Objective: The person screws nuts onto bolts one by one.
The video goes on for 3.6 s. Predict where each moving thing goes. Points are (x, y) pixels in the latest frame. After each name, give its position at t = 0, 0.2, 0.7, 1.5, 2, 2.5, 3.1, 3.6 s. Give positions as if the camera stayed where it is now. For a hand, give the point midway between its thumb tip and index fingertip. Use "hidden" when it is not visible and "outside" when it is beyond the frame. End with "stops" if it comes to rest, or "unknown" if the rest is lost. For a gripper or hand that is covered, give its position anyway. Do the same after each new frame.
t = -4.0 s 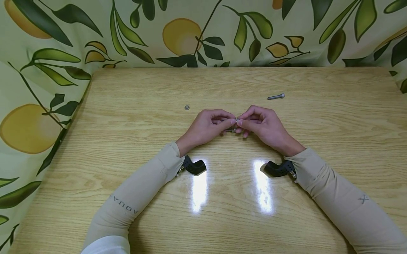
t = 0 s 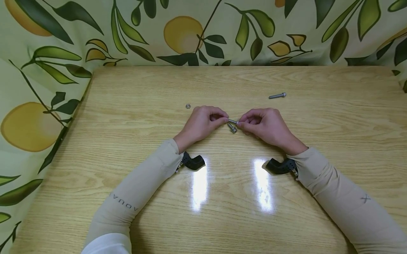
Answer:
silver hex nut: (188, 106) (188, 106) (188, 106) hidden hidden hidden hidden (207, 95)
left hand: (231, 119) (230, 121) (228, 124) (209, 104) (195, 98) (192, 105) (195, 104) (208, 97)
right hand: (241, 123) (242, 125) (242, 124) (256, 107) (276, 88) (288, 83) (286, 95) (285, 94)

